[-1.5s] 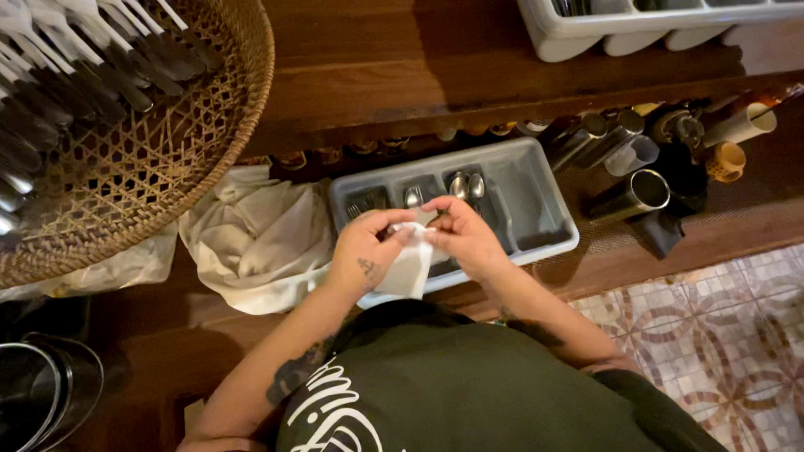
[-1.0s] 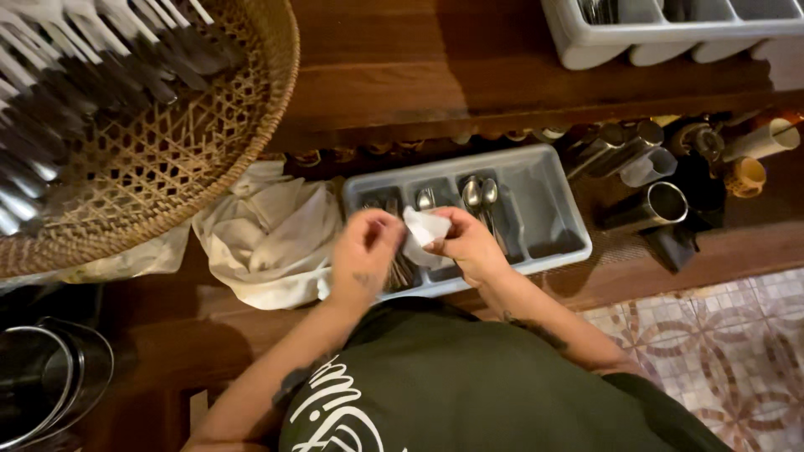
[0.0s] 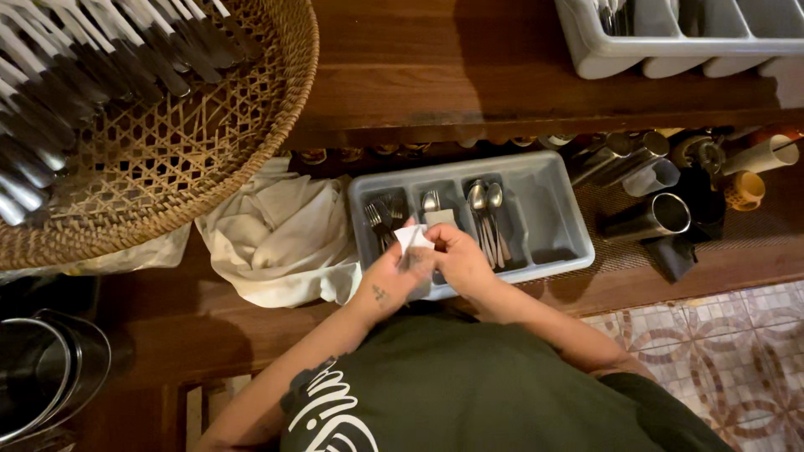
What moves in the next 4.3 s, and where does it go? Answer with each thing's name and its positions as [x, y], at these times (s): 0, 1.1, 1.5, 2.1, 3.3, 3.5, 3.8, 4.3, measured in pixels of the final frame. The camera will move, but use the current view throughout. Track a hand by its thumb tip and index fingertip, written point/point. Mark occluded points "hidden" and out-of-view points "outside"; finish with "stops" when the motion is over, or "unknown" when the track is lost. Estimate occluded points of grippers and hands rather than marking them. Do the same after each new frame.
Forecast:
white paper napkin: [413, 240] [295, 246] [313, 252] [320, 261] [370, 241] [369, 241] [331, 249] [266, 270]
white paper napkin: [440, 218] [441, 235] [456, 227] [461, 239] [397, 271] [398, 270] [359, 252] [296, 271]
metal spoon: hidden hidden hidden hidden hidden hidden [493, 209] [488, 192]
left hand: [426, 270]/[416, 230] [284, 262]/[296, 254] [301, 261]/[313, 251] [307, 268]/[317, 257] [357, 253]/[381, 241] [376, 263]/[386, 248] [309, 260]/[303, 227] [255, 281]/[252, 258]
right hand: [417, 253]/[418, 246] [450, 231]/[452, 213] [458, 227]/[467, 217] [460, 221]/[475, 217] [404, 253]/[412, 242] [419, 261]/[421, 252] [495, 214]/[497, 205] [487, 216]/[493, 209]

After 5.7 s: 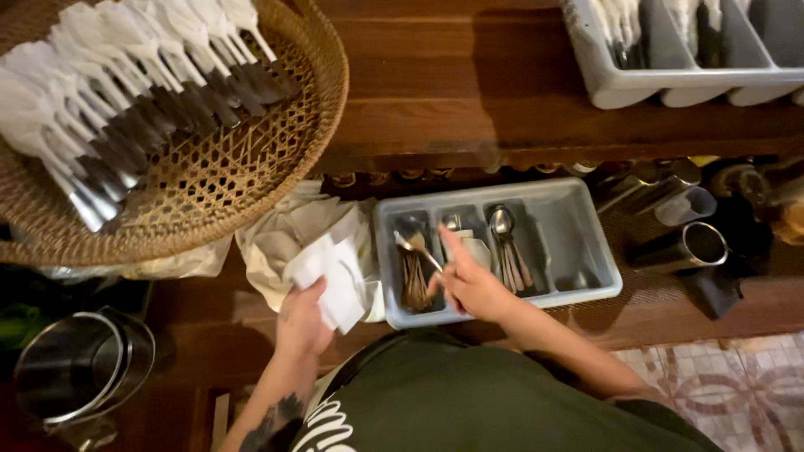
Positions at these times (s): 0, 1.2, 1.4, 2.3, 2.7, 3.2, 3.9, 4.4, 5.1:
white paper napkin: [324, 276] [412, 258] [414, 264] [394, 270] [399, 291] [416, 283] [410, 270] [369, 243] [397, 262]
metal fork: [430, 259] [403, 295] [414, 308] [409, 321] [419, 313] [426, 321] [419, 321] [400, 265] [422, 252]
left hand: [320, 281]/[321, 263] [390, 252]/[399, 238] [404, 264]/[412, 230] [402, 284]/[396, 206] [391, 272]/[402, 204] [420, 264]/[438, 256] [414, 267]/[418, 267] [355, 220]/[365, 230] [397, 244]/[405, 253]
right hand: [446, 277]/[443, 239] [414, 318]/[401, 290] [434, 268]/[447, 246] [430, 304]/[399, 273] [420, 262]/[428, 251] [436, 248]/[440, 246] [418, 270]/[418, 247] [410, 277]/[414, 295] [411, 253]/[419, 244]

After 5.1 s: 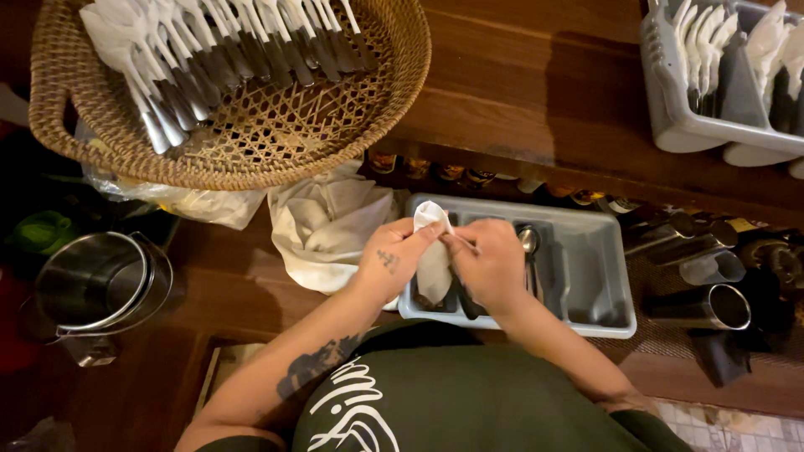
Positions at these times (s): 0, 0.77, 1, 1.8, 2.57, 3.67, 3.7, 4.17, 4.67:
white paper napkin: [431, 245] [428, 248] [429, 247] [433, 248] [454, 232] [481, 225] [482, 224] [463, 208] [420, 150]
metal fork: [457, 241] [459, 273] [460, 278] [459, 273] [483, 282] [506, 283] [505, 283] [489, 265] [472, 197]
left hand: [436, 227]/[440, 239] [433, 236]/[441, 218] [432, 238]/[441, 228] [442, 248]/[453, 239] [475, 257]/[482, 261] [501, 261]/[508, 263] [500, 260]/[507, 263] [487, 245]/[492, 252] [476, 198]/[483, 201]
right hand: [447, 240]/[456, 233] [463, 288]/[459, 275] [465, 285]/[465, 307] [475, 282]/[471, 299] [489, 293]/[485, 307] [527, 308]/[513, 323] [527, 308]/[510, 322] [495, 296]/[493, 305] [495, 268]/[548, 251]

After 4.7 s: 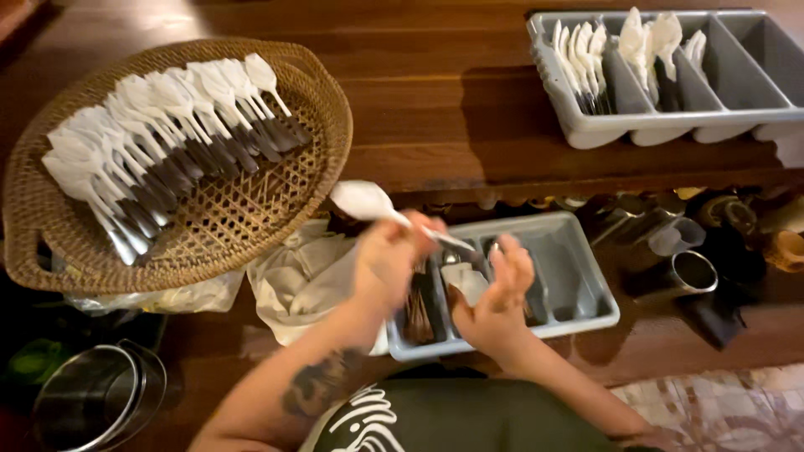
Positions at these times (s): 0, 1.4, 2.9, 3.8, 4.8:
white paper napkin: [364, 201] [276, 80] stops
metal fork: [421, 229] [301, 112] stops
left hand: [423, 229]/[429, 229] [341, 276]/[348, 272] [322, 434]/[318, 436] [319, 439]/[315, 439] [359, 352]/[357, 334]
right hand: [460, 285]/[493, 258] [480, 317]/[500, 287] [490, 317]/[502, 289] [489, 319]/[498, 293] [495, 322]/[495, 311]

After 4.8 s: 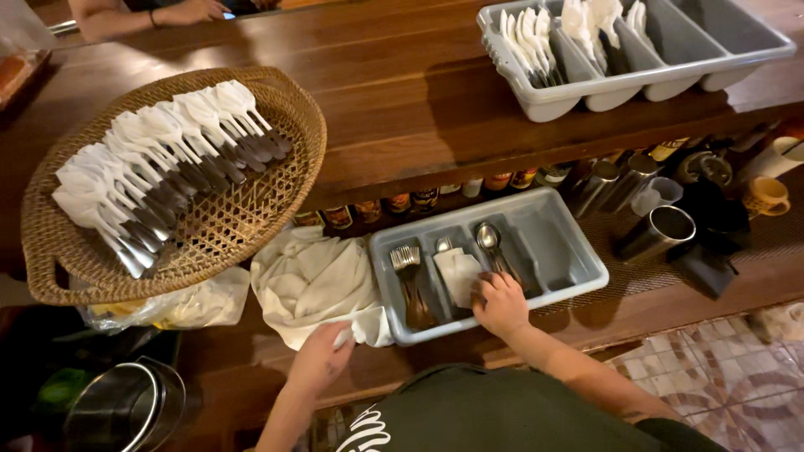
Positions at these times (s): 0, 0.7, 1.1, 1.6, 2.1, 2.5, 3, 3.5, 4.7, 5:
white paper napkin: [460, 275] [460, 275] [460, 275] [460, 275] [460, 275] [456, 268] [444, 261] [399, 273] [288, 286] [293, 285]
white paper napkin: hidden hidden hidden hidden hidden hidden hidden [435, 246] [451, 262] [451, 265]
left hand: [352, 344]/[349, 328] [403, 317]/[391, 267] [396, 316]/[390, 277] [395, 314]/[388, 269] [395, 317]/[388, 272] [395, 317]/[387, 279] [410, 295]/[403, 268] [387, 273]/[386, 257] [286, 282]/[295, 283] [290, 283]/[300, 287]
right hand: [476, 297]/[475, 286] [478, 301]/[486, 276] [476, 297]/[484, 277] [479, 298]/[491, 277] [458, 282]/[467, 276] [470, 276]/[474, 262] [438, 274]/[445, 264] [410, 270]/[408, 263] [461, 266]/[463, 253] [456, 267]/[466, 258]

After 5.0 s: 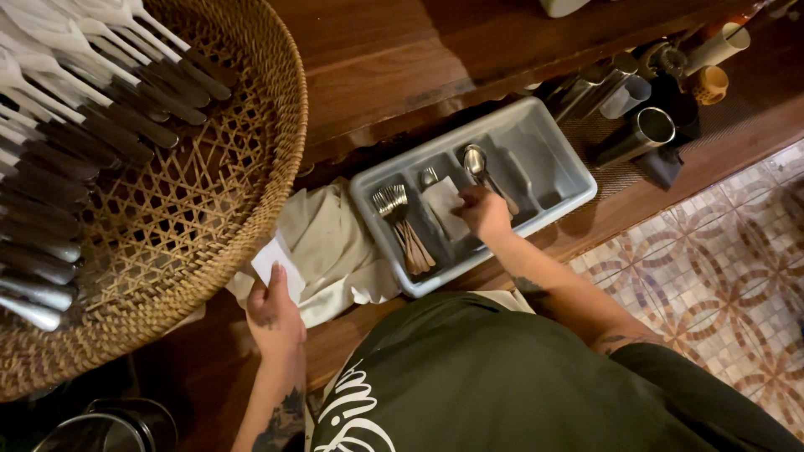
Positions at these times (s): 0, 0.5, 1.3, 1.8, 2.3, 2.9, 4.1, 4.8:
white paper napkin: [278, 267] [341, 245] [376, 233] [292, 261] [305, 263] [300, 275] [362, 235] [379, 244]
white paper napkin: [446, 207] [406, 243] [409, 250] [312, 261] [323, 271] [312, 284] hidden hidden
metal spoon: hidden hidden hidden [486, 182] hidden hidden [429, 248] [411, 253]
left hand: [274, 266]/[285, 266] [335, 233]/[347, 230] [371, 238]/[374, 233] [301, 269]/[296, 250] [306, 265]/[306, 249] [299, 280]/[294, 259] [362, 232]/[366, 218] [359, 222]/[375, 216]
right hand: [454, 209]/[463, 197] [421, 245]/[410, 223] [428, 238]/[421, 222] [481, 180]/[489, 187] [434, 221]/[442, 175] [409, 240]/[413, 224] [437, 263]/[426, 260] [429, 270]/[407, 268]

